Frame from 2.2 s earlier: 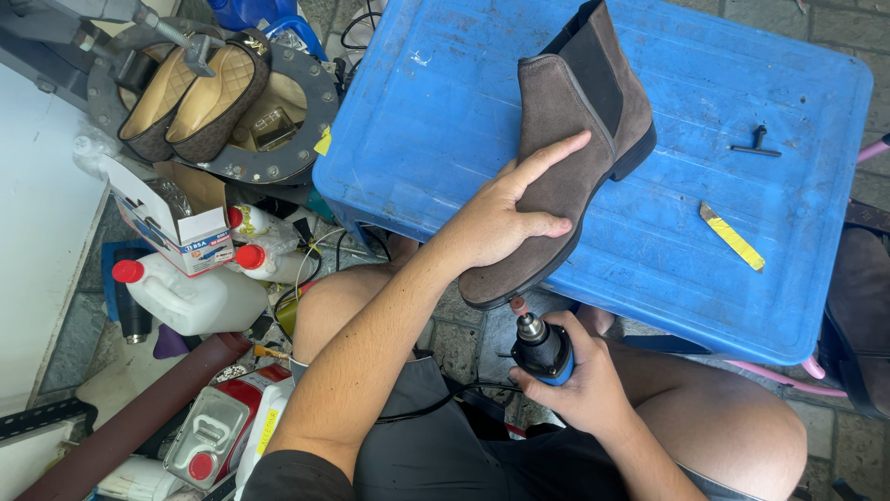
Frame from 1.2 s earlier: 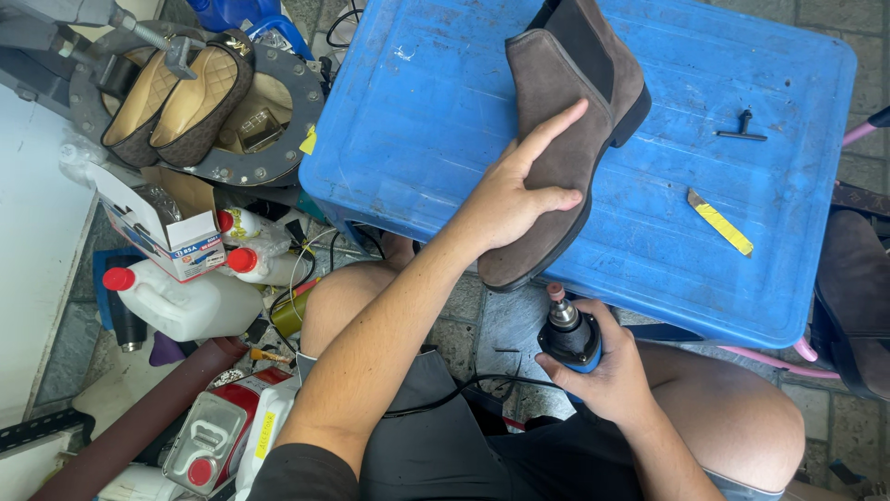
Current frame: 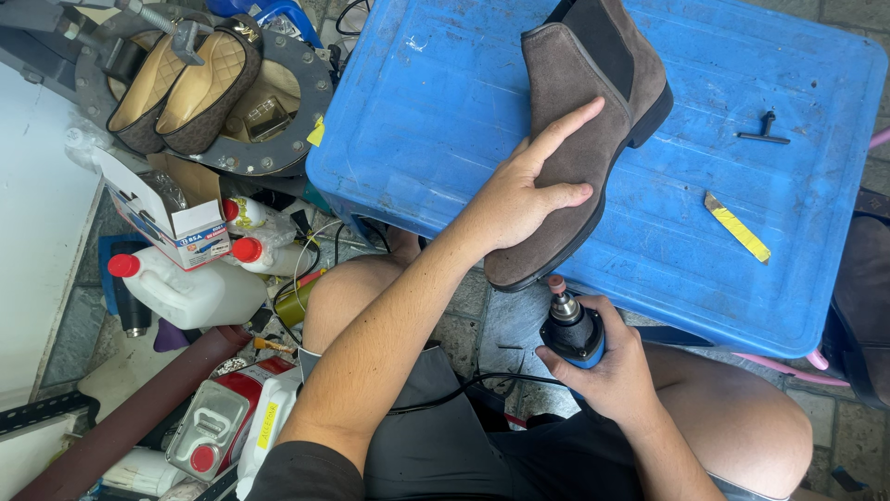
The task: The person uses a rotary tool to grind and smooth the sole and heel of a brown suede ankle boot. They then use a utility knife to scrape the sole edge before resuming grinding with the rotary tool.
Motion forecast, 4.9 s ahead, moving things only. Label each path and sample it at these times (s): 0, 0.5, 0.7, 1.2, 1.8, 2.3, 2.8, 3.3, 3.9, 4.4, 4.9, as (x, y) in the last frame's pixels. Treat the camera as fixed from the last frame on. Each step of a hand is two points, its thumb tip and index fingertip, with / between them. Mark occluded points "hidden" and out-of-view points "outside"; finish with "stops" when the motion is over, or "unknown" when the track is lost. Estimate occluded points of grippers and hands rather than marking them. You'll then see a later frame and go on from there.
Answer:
brown suede ankle boot: (583, 125) (584, 126) (587, 126) (583, 124) (581, 121) (582, 121) (583, 122) (580, 121) (539, 122) (580, 136) (595, 159)
blue and black rotary tool: (573, 338) (572, 337) (568, 339) (568, 336) (562, 338) (584, 333) (580, 334) (573, 340) (608, 348) (630, 357) (652, 359)
left hand: (596, 195)/(600, 106) (597, 197)/(602, 105) (598, 197)/(602, 106) (596, 195)/(603, 102) (594, 193)/(599, 100) (595, 194)/(597, 102) (596, 195)/(602, 104) (593, 191)/(599, 98) (556, 161)/(548, 78) (595, 212)/(607, 168) (494, 344)/(568, 272)
right hand: (541, 356)/(566, 310) (540, 355)/(564, 309) (537, 358)/(560, 312) (534, 356)/(559, 312) (530, 355)/(556, 311) (550, 347)/(575, 309) (544, 349)/(569, 305) (542, 357)/(563, 310) (571, 350)/(596, 315) (602, 352)/(626, 317) (643, 356)/(662, 314)

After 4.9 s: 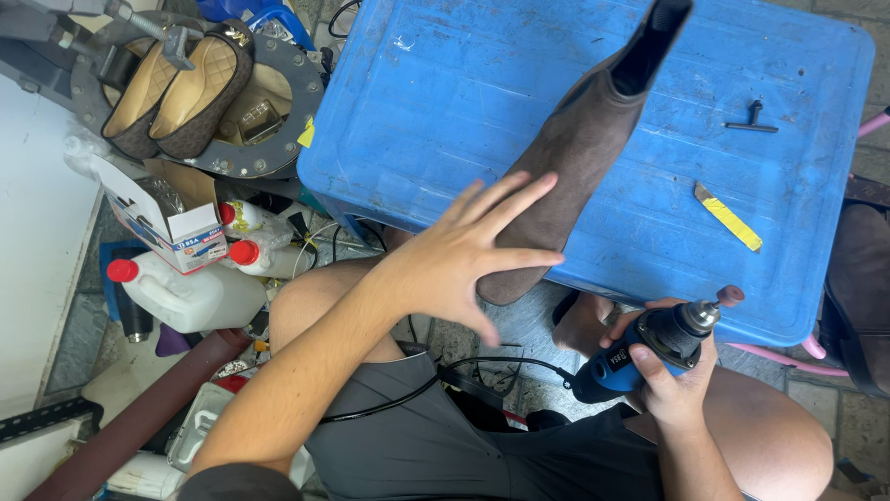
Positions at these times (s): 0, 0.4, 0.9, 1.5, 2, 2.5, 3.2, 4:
brown suede ankle boot: (577, 153) (582, 132) (549, 77) (544, 76) (500, 112) (488, 113) (530, 157) (545, 159)
left hand: (484, 341)/(554, 266) (553, 234)/(577, 220) (591, 197)/(580, 138) (584, 190)/(566, 132) (465, 243)/(470, 195) (486, 196)/(448, 124) (446, 214)/(511, 156) (464, 219)/(526, 149)
right hand: (633, 348)/(651, 306) (630, 351)/(654, 306) (613, 350)/(640, 312) (601, 349)/(632, 306) (614, 343)/(632, 308) (607, 345)/(627, 309) (665, 350)/(661, 299) (675, 339)/(661, 291)

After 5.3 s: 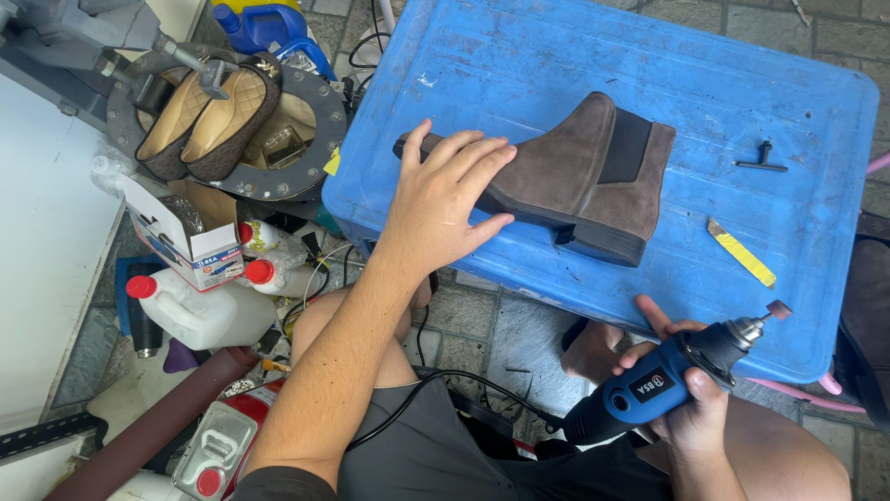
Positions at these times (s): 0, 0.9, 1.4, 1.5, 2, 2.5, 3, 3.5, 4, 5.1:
brown suede ankle boot: (556, 174) (541, 162) (591, 171) (573, 170) (506, 155) (535, 183) (531, 172) (526, 170) (536, 175) (541, 174)
blue and black rotary tool: (661, 380) (685, 384) (681, 385) (678, 384) (664, 379) (642, 375) (628, 378) (617, 376) (605, 362) (580, 331)
left hand: (511, 222)/(511, 149) (578, 262)/(657, 207) (618, 254)/(646, 256) (610, 254)/(620, 252) (549, 238)/(487, 222) (521, 276)/(458, 223) (504, 265)/(457, 197) (504, 267)/(466, 190) (517, 273)/(482, 194) (484, 238)/(486, 199)
right hand: (694, 373)/(672, 325) (724, 377)/(701, 328) (715, 376)/(693, 328) (713, 378)/(691, 328) (688, 372)/(671, 325) (667, 368)/(651, 322) (643, 371)/(632, 323) (628, 372)/(617, 327) (577, 360)/(586, 329) (543, 341)/(567, 305)

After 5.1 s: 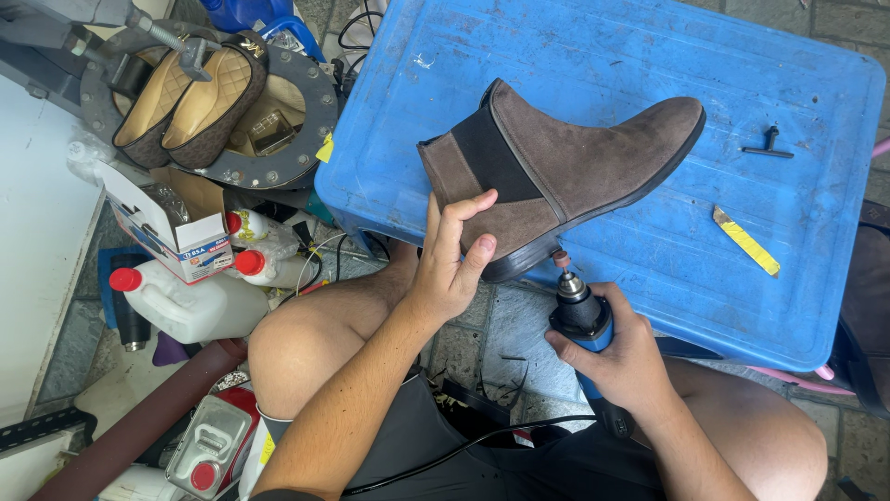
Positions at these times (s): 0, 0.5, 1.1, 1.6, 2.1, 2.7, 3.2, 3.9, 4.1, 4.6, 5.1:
brown suede ankle boot: (549, 170) (548, 171) (547, 169) (548, 169) (542, 168) (544, 168) (543, 166) (531, 159) (537, 151) (582, 174) (586, 182)
blue and black rotary tool: (587, 331) (568, 335) (553, 335) (573, 337) (575, 335) (568, 336) (551, 343) (607, 346) (617, 349) (656, 353) (659, 349)
left hand: (490, 238)/(490, 196) (490, 237)/(490, 194) (486, 237)/(488, 193) (489, 236)/(490, 189) (497, 232)/(491, 193) (498, 232)/(492, 192) (497, 231)/(493, 191) (465, 197)/(471, 166) (473, 193)/(474, 160) (491, 234)/(507, 182) (404, 185)/(407, 165)
right hand: (549, 342)/(574, 303) (533, 345)/(558, 304) (520, 350)/(542, 307) (536, 349)/(561, 308) (540, 349)/(565, 306) (531, 350)/(557, 307) (519, 359)/(541, 311) (577, 341)/(604, 304) (591, 339)/(612, 302) (662, 332)/(666, 295) (668, 331)/(674, 296)

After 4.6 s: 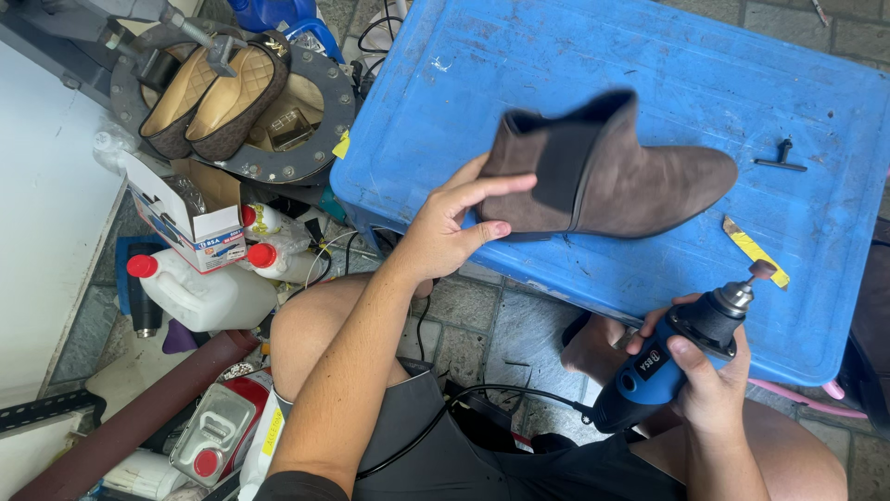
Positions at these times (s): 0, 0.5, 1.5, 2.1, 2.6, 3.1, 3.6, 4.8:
brown suede ankle boot: (601, 178) (604, 186) (587, 177) (571, 177) (543, 145) (556, 150) stops
blue and black rotary tool: (667, 359) (670, 356) (662, 362) (635, 365) (665, 361) (669, 358) (709, 342) (779, 371)
left hand: (507, 232)/(526, 181) (423, 181)/(428, 161) (541, 235)/(515, 184) (521, 225)/(502, 210) (482, 167)/(452, 135) (576, 277)/(562, 268) (624, 386)/(641, 347) (651, 442)/(655, 364)
right hand: (674, 338)/(679, 302) (681, 338)/(688, 304) (645, 355)/(662, 314) (606, 362)/(625, 326) (670, 344)/(671, 305) (673, 337)/(673, 300) (781, 312)/(735, 275) (886, 381)/(796, 321)

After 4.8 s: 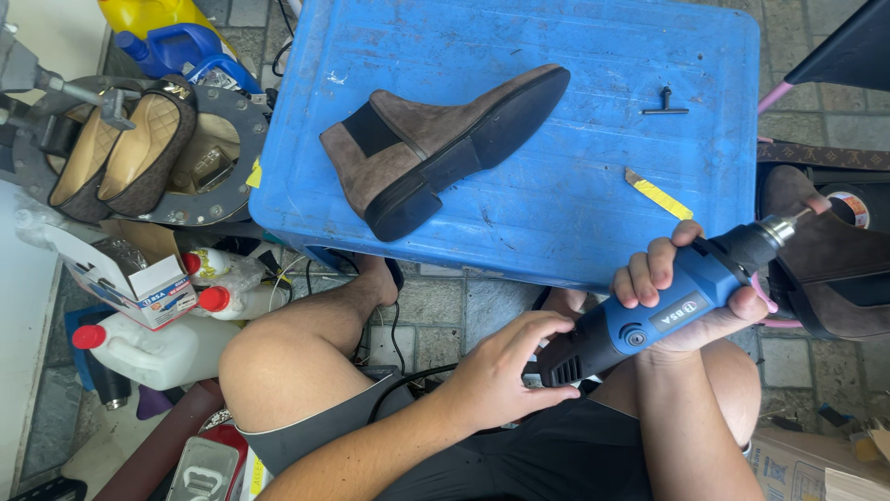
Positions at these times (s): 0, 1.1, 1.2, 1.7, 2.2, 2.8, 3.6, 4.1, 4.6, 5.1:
brown suede ankle boot: (434, 143) (434, 143) (434, 143) (434, 143) (434, 143) (435, 152) (466, 187) (463, 181) stops
blue and black rotary tool: (670, 306) (339, 93) (357, 75) (413, 70) (416, 68) (399, 66) stops
yellow utility knife blade: (659, 196) (642, 205) (641, 207) (650, 212) (651, 223) (608, 231) (515, 266) (488, 251) (486, 256) (482, 256)
left hand: (577, 399)/(565, 326) (310, 165)/(290, 88) (319, 133)/(308, 64) (362, 106)/(379, 47) (365, 117)/(390, 42) (451, 166)/(442, 123) (470, 203)/(434, 137) (470, 211)/(446, 135) stops
right hand: (758, 294)/(680, 257) (633, 243)/(644, 214) (630, 245)/(638, 215) (653, 228)/(664, 202) (650, 231)/(655, 216) (609, 244)/(612, 229) (526, 279)/(513, 275) (494, 263)/(480, 261) (492, 267)/(480, 267) (485, 269)/(470, 267)

